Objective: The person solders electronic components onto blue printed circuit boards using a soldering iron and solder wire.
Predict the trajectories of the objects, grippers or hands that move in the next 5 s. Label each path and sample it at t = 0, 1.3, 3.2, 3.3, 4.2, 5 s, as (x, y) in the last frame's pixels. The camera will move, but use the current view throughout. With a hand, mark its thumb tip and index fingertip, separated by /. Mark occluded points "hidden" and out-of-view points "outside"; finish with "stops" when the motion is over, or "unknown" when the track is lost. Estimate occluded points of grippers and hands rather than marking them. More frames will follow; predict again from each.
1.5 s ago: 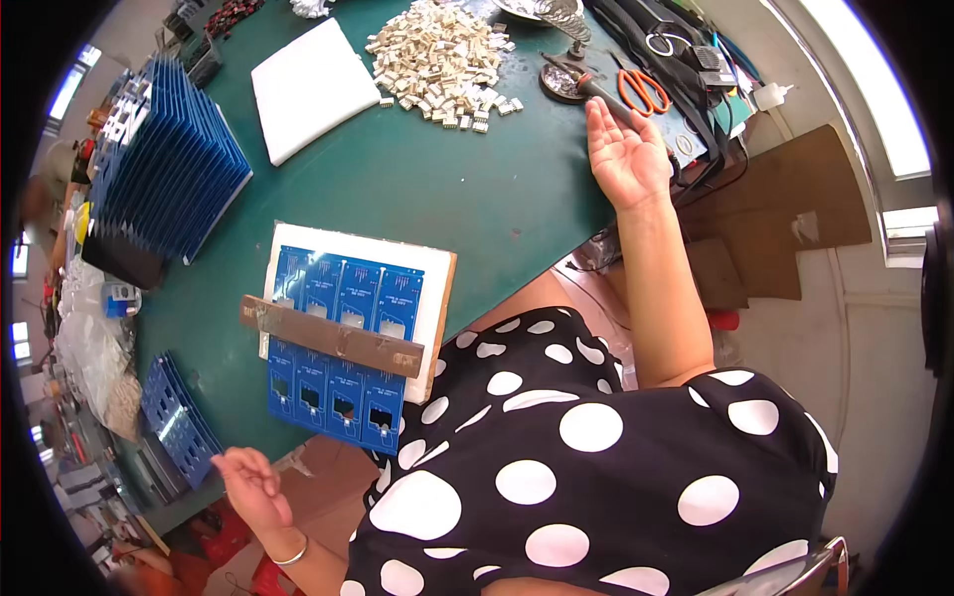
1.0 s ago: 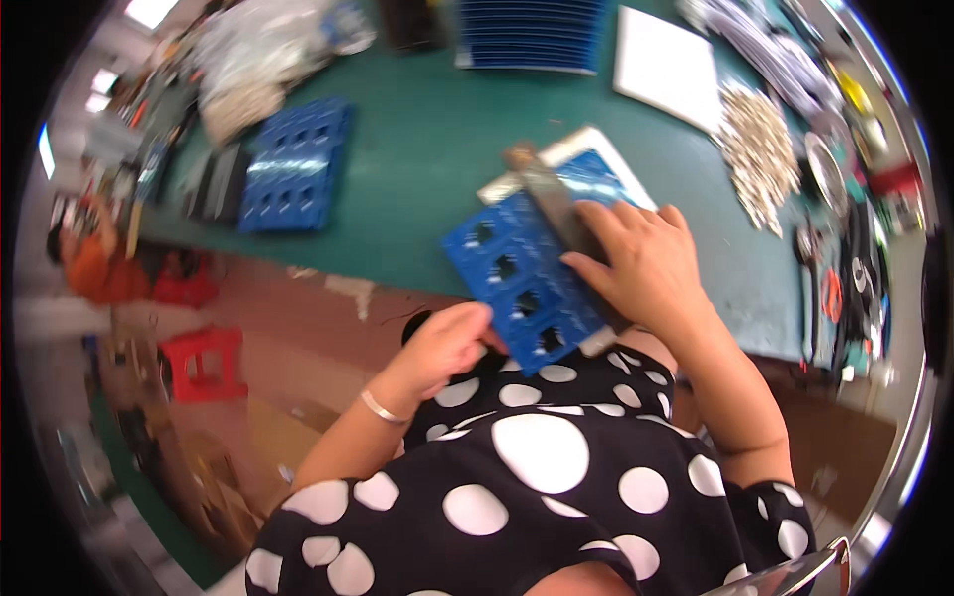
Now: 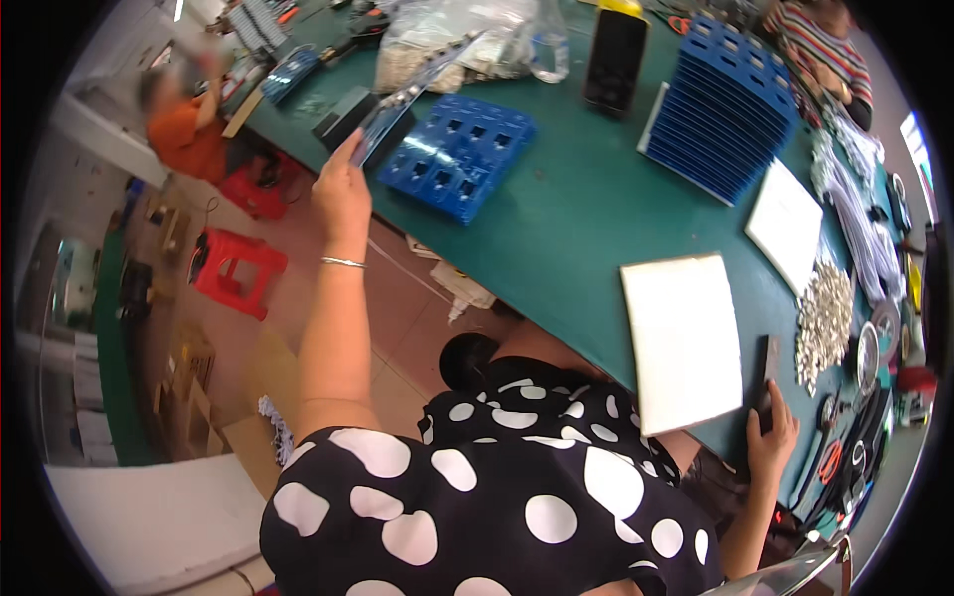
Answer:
blue circuit board panel: (417, 92) (459, 145) stops
white foam pad with cardboard backing: (683, 343) (683, 343) (651, 350) (670, 375) outside (735, 54)
thin solder wire: hidden hidden hidden hidden (614, 64) (602, 114)
left hand: (352, 161)/(357, 132) (488, 202)/(468, 165) unknown
right hand: (757, 418)/(775, 381) (756, 418)/(774, 384) (692, 424)/(691, 393) (722, 440)/(729, 416) (848, 54)/(838, 54) (786, 77)/(784, 84)

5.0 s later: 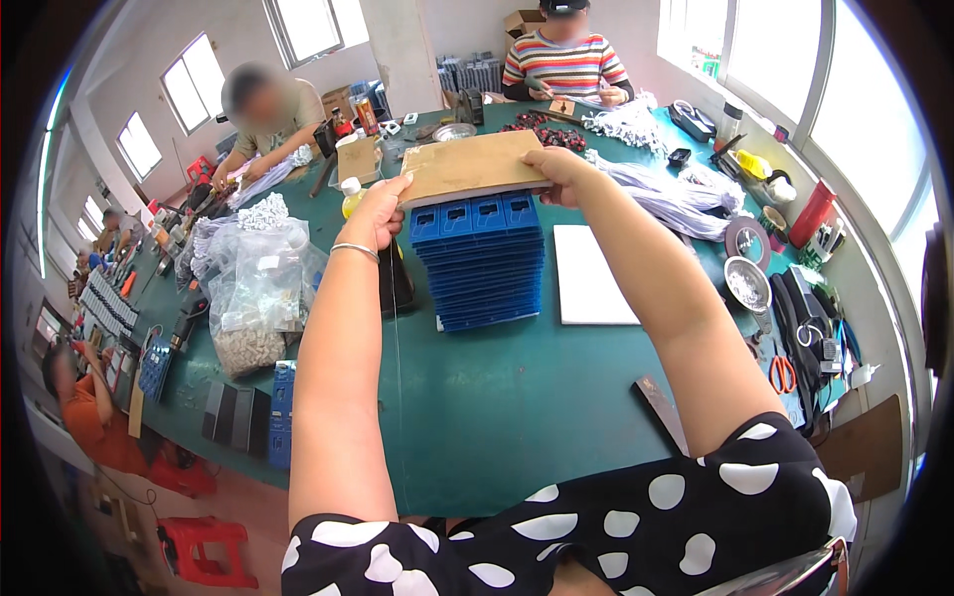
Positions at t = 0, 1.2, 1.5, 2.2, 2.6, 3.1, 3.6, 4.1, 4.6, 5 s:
blue circuit board panel: (474, 212) (430, 497) (463, 495) (554, 478) (536, 467) (538, 468) (535, 471) (537, 476) stops
white foam pad with cardboard backing: (473, 167) (440, 402) (490, 396) (567, 460) (552, 451) stops
flat rusty metal bar: (663, 416) (663, 416) (663, 416) (663, 416) (663, 416) (627, 419) (563, 422) (556, 454) stops
left hand: (410, 174)/(403, 184) (392, 436)/(416, 394) (435, 409)/(476, 369) (601, 497)/(622, 469) (571, 492)/(599, 471) (577, 495)/(601, 473) (570, 489)/(585, 465) (563, 466)/(577, 428) (525, 454)/(537, 422) (484, 455)/(491, 442)
right hand: (520, 157)/(523, 163) (495, 392)/(506, 338) (464, 413)/(459, 375) (626, 520)/(619, 485) (628, 505)/(629, 504) (640, 445)/(645, 422) (578, 448)/(583, 414) (577, 463)/(585, 446) (772, 380)/(752, 374) (761, 379)/(755, 380)

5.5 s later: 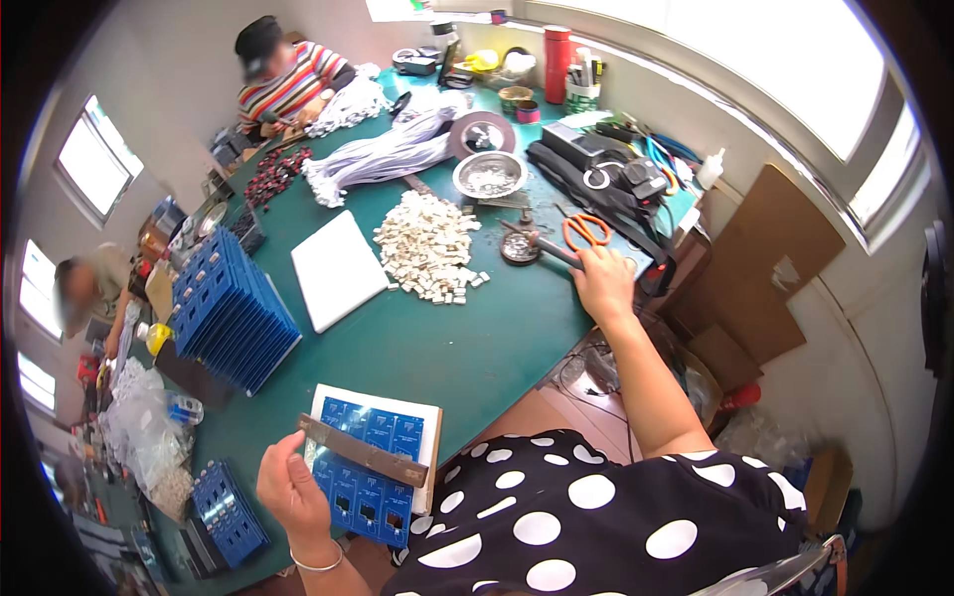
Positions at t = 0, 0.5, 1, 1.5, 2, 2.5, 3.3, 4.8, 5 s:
gray and red soldering iron: (563, 255) (359, 351) (326, 414) (330, 419) (334, 422) (348, 430) (369, 421) (392, 452) (419, 471)
narrow dark metal bar: (419, 186) (419, 186) (419, 186) (414, 175) (409, 163) (403, 147) (516, 253) stops
thin solder wire: hidden hidden (317, 445) (324, 455) (332, 458) (349, 465) (364, 455) hidden hidden
left hand: (289, 450)/(293, 436) (382, 399)/(392, 388) (346, 420)/(355, 413) (353, 433)/(357, 425) (362, 437)/(367, 429) (386, 447)/(390, 436) (407, 432)/(407, 421) (368, 453)/(398, 432) (361, 473)/(382, 451)
right hand: (572, 273)/(581, 258) (411, 390)/(384, 328) (382, 261)/(386, 258) (422, 182)/(429, 178) (417, 169)/(417, 161) (451, 160)/(443, 142) (568, 219)/(553, 203) (441, 512)/(426, 454) (415, 524)/(395, 444)

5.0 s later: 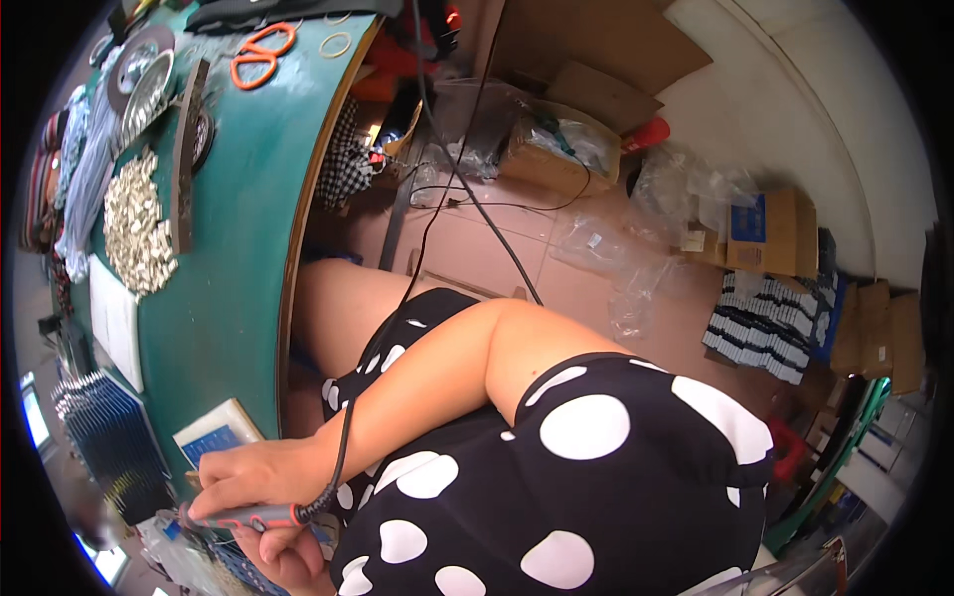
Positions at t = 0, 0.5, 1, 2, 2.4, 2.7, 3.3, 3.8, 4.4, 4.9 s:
gray and red soldering iron: (238, 517) (218, 528) (221, 525) (220, 450) (205, 422) (203, 416) (303, 451) (300, 452) (291, 452) (296, 458)
thin solder wire: hidden hidden hidden (276, 514) (289, 497) (287, 501) (293, 504) (290, 502) (285, 496) (302, 500)
left hand: (227, 527)/(229, 486) (231, 523)/(225, 510) (267, 512)/(254, 503) (286, 526)/(275, 532) (297, 507)/(283, 508) (296, 517)/(284, 519) (307, 522)/(298, 530) (304, 516)/(295, 525) (298, 511)/(291, 517) (313, 511)/(305, 522)
right hand: (284, 561)/(201, 511) (249, 547)/(227, 546) (255, 540)/(234, 544) (243, 477)/(207, 441) (244, 454)/(203, 425) (234, 451)/(200, 415) (314, 453)/(284, 439) (306, 455)/(285, 438) (295, 457)/(281, 440) (297, 467)/(286, 440)

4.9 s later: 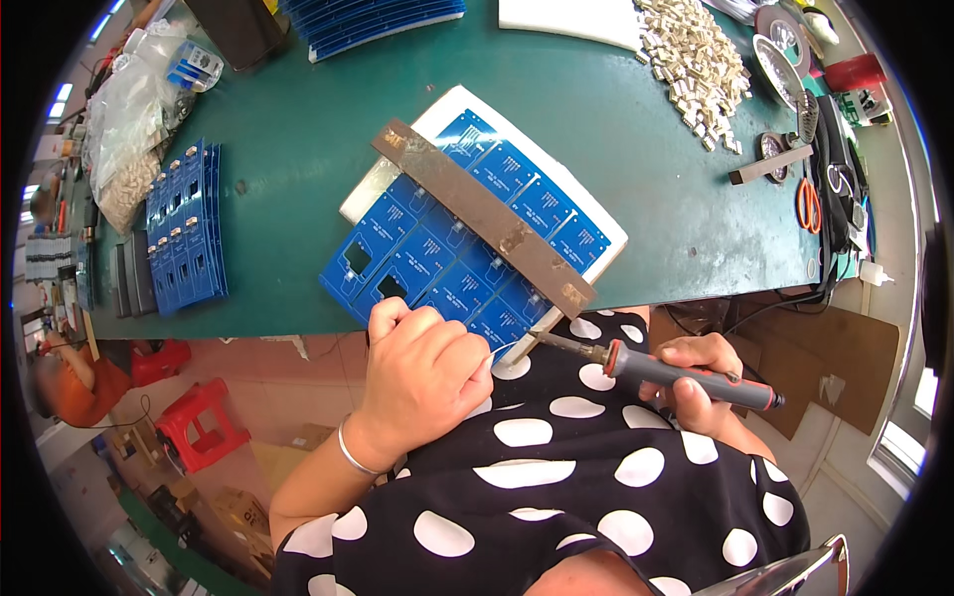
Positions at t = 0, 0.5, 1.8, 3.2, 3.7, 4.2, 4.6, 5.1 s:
gray and red soldering iron: (656, 371) (641, 368) (668, 316) (555, 242) (545, 233) (574, 250) (558, 261) (554, 257)
thin solder wire: (504, 347) (502, 343) (427, 300) (400, 229) (395, 221) (406, 240) stops
left hand: (471, 356)/(471, 363) (470, 349)/(472, 355) (415, 318)/(408, 312) (385, 252)/(374, 260) (377, 241)/(370, 246) (383, 253)/(370, 258) (388, 267)/(379, 271) (390, 259)/(383, 260)
right hand: (675, 387)/(670, 356) (653, 383)/(651, 355) (701, 359)/(694, 305) (552, 251)/(559, 227) (549, 243)/(545, 216) (576, 259)/(571, 233) (567, 276)/(562, 243) (559, 272)/(554, 240)

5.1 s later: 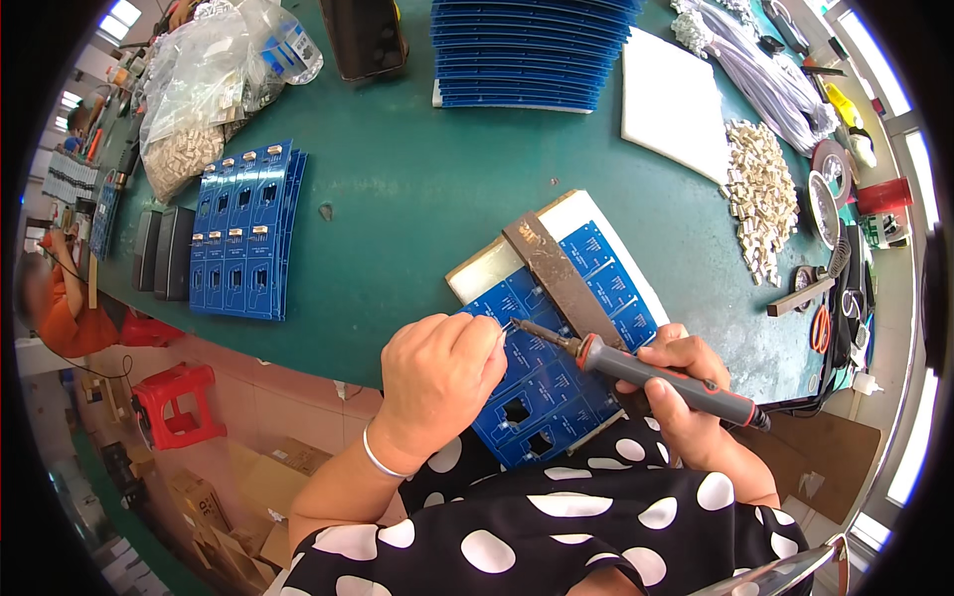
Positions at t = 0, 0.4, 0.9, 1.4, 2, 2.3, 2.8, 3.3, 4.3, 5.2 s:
gray and red soldering iron: (641, 372) (644, 372) (666, 397) (662, 396) (658, 386) (666, 396) (648, 369) (685, 374) (901, 337) (870, 310)
thin solder wire: (507, 328) (511, 328) (527, 357) (535, 351) (534, 340) (541, 354) (602, 433) (527, 394) (465, 326) (487, 326)
left hand: (486, 339)/(486, 342) (492, 335)/(491, 334) (502, 365)/(505, 368) (510, 360)/(508, 368) (511, 346)/(511, 354) (519, 360)/(523, 354) (569, 439)/(578, 431) (489, 415)/(487, 416) (439, 340)/(438, 343) (458, 340)/(459, 343)
right hand: (642, 385)/(644, 359) (645, 384)/(648, 359) (678, 407)/(677, 383) (669, 405)/(669, 384) (664, 396)/(667, 376) (675, 402)/(674, 385) (619, 451)/(648, 414) (671, 447)/(683, 401) (904, 371)/(906, 343) (873, 298)/(871, 285)

